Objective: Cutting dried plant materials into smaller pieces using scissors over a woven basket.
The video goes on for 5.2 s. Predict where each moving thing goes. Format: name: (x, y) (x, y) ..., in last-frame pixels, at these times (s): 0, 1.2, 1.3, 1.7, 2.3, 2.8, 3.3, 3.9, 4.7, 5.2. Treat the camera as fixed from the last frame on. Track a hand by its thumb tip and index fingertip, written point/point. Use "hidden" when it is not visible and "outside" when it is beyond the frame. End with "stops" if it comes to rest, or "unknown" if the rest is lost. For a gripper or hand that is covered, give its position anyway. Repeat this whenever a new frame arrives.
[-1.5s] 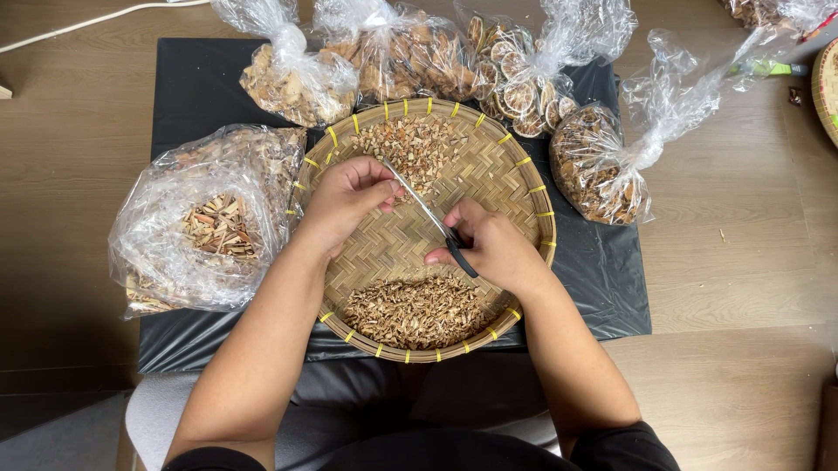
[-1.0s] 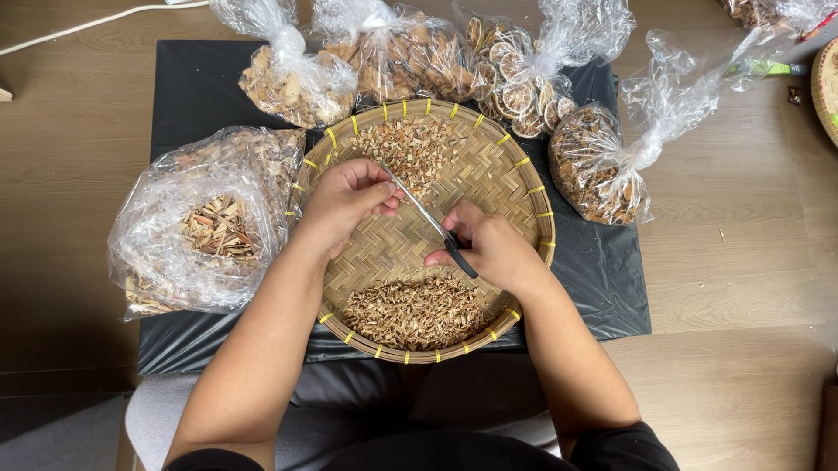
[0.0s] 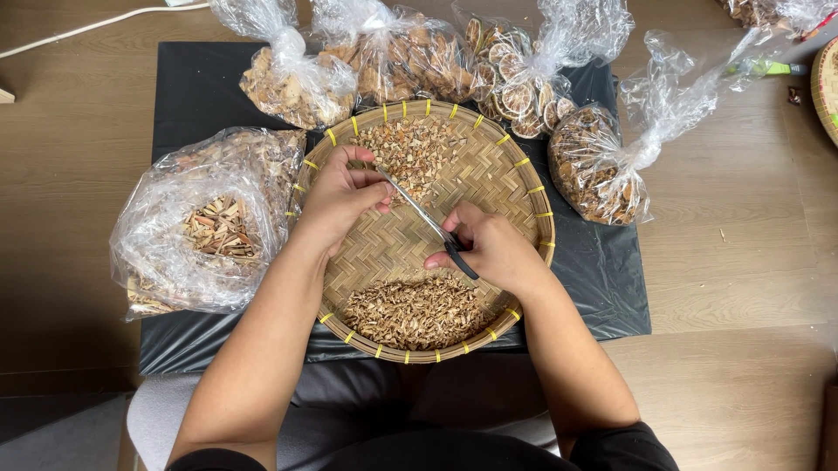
black-handled scissors: (433, 225) (452, 176) (454, 173) (459, 168) stops
left hand: (387, 192)/(368, 160) (395, 186)/(410, 169) (399, 185)/(404, 165) (392, 183)/(402, 155) (217, 226)/(217, 205) (245, 278)/(214, 230) (242, 264)/(239, 242) (210, 245)/(209, 230) (242, 244)/(236, 241) (201, 241)/(189, 238)
right hand: (430, 264)/(448, 233) (444, 222)/(477, 184) (444, 220)/(478, 179) (449, 209)/(481, 177) stops

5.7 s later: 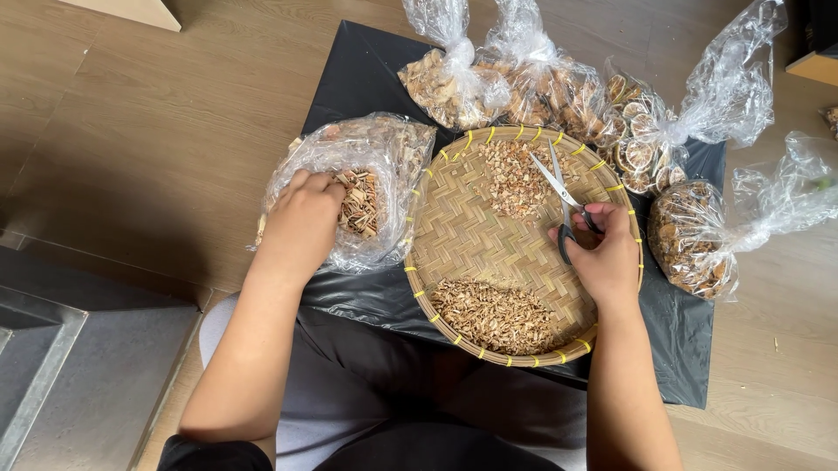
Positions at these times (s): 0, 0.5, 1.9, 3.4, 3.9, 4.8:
black-handled scissors: (567, 199) (567, 198) (568, 199) (572, 195) (560, 183) (542, 194)
bunch of thin dried bark strips: hidden hidden (351, 192) (518, 181) (522, 190) (518, 206)
left hand: (326, 210)/(339, 202) (341, 201)/(343, 191) (352, 201)/(350, 193) (525, 186)/(525, 179) (530, 198)/(528, 190) (532, 214)/(524, 208)
right hand: (552, 235)/(587, 214) (552, 233)/(586, 213) (552, 234)/(586, 214) (559, 231)/(583, 197) (540, 218)/(561, 173) (533, 224)/(551, 186)

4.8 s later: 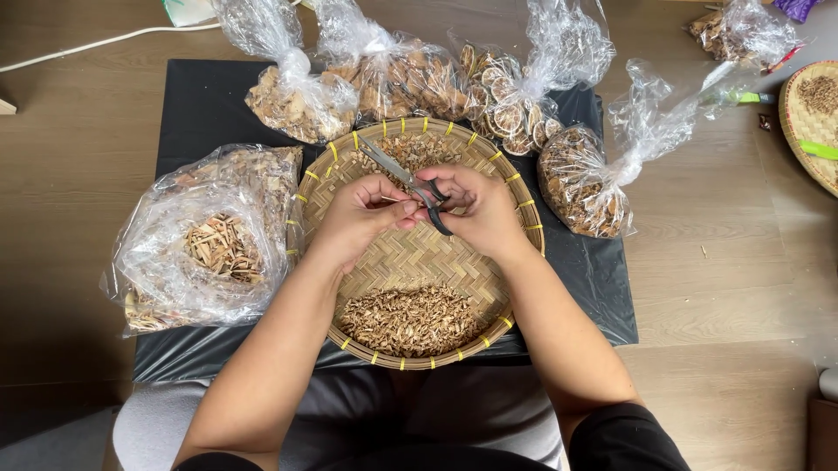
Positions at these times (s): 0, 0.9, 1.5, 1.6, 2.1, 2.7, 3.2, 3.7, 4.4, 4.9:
black-handled scissors: (412, 184) (417, 193) (416, 192) (412, 191) (421, 210) stops
bunch of thin dried bark strips: (401, 201) (413, 211) (414, 210) (411, 207) (385, 180) (387, 194) stops
left hand: (415, 207)/(409, 202) (416, 212)/(414, 213) (415, 216)/(414, 210) (411, 212)/(411, 207) (378, 179)/(377, 176) (387, 190)/(386, 188) (387, 198)/(387, 196) (388, 199)/(388, 197) (387, 184)/(387, 181) (389, 189)/(389, 187)
right hand: (414, 217)/(419, 174) (416, 219)/(419, 187) (413, 221)/(416, 183) (412, 223)/(417, 183) (416, 241)/(428, 214) (415, 242)/(428, 225) (414, 246)/(428, 236) (412, 247)/(422, 241) (411, 242)/(424, 228) (407, 239)/(419, 234)

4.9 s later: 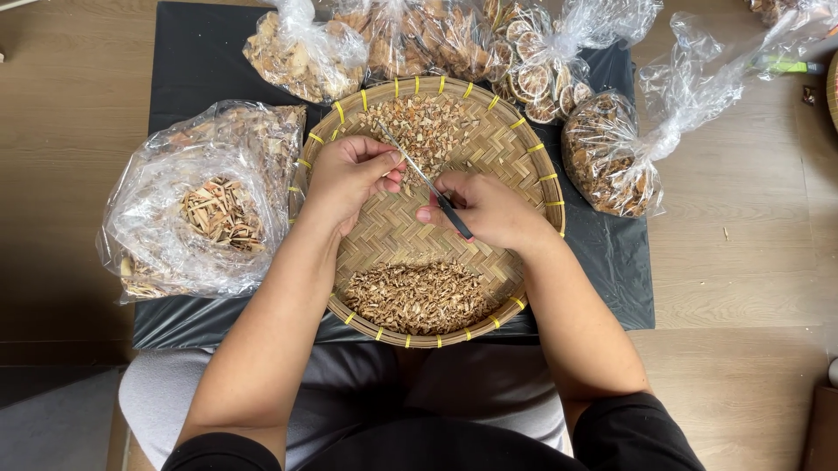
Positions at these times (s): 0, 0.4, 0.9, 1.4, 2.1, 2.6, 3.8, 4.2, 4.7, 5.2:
left hand: (399, 156)/(399, 154) (398, 162)/(397, 159) (399, 168)/(397, 166) (398, 172)/(397, 172) (399, 161)/(398, 157) (403, 161)/(402, 157) (400, 154)/(395, 150) (397, 151)/(395, 146) (399, 155)/(399, 157) (400, 165)/(395, 166)
right hand: (417, 212)/(430, 207) (425, 213)/(434, 215) (423, 213)/(429, 216) (429, 224)/(434, 226) (428, 215)/(435, 216) (418, 219)/(430, 213) (413, 218)/(431, 208) (418, 209)/(437, 207) (417, 205)/(437, 213) (422, 208)/(438, 218)

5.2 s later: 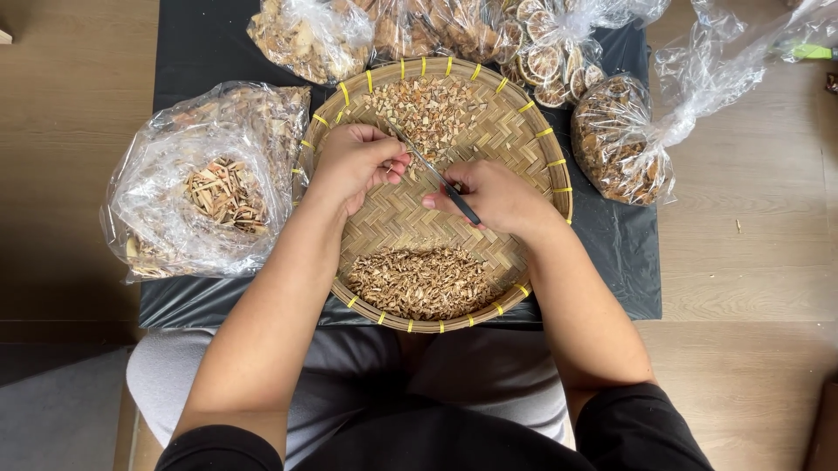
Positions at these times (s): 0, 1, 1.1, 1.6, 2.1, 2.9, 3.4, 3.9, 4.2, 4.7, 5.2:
right hand: (428, 192)/(445, 203) (430, 209)/(439, 208) (430, 209)/(439, 208) (430, 206)/(443, 212) (430, 208)/(445, 209) (429, 203)/(437, 198) (428, 197)/(439, 190) (421, 206)/(435, 195) stops

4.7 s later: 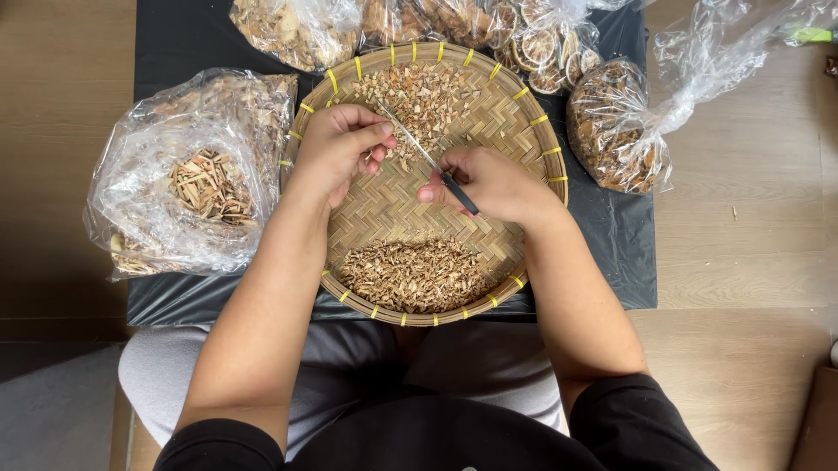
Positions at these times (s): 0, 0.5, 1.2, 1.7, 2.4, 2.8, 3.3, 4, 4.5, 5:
left hand: (392, 130)/(392, 127) (396, 134)/(396, 133) (393, 138)/(392, 134) (402, 145)/(399, 139) (397, 146)/(395, 141) (394, 134)/(393, 130) (401, 139)/(399, 135) (388, 119)/(389, 114) (396, 129)/(393, 126) (391, 136)/(392, 132)

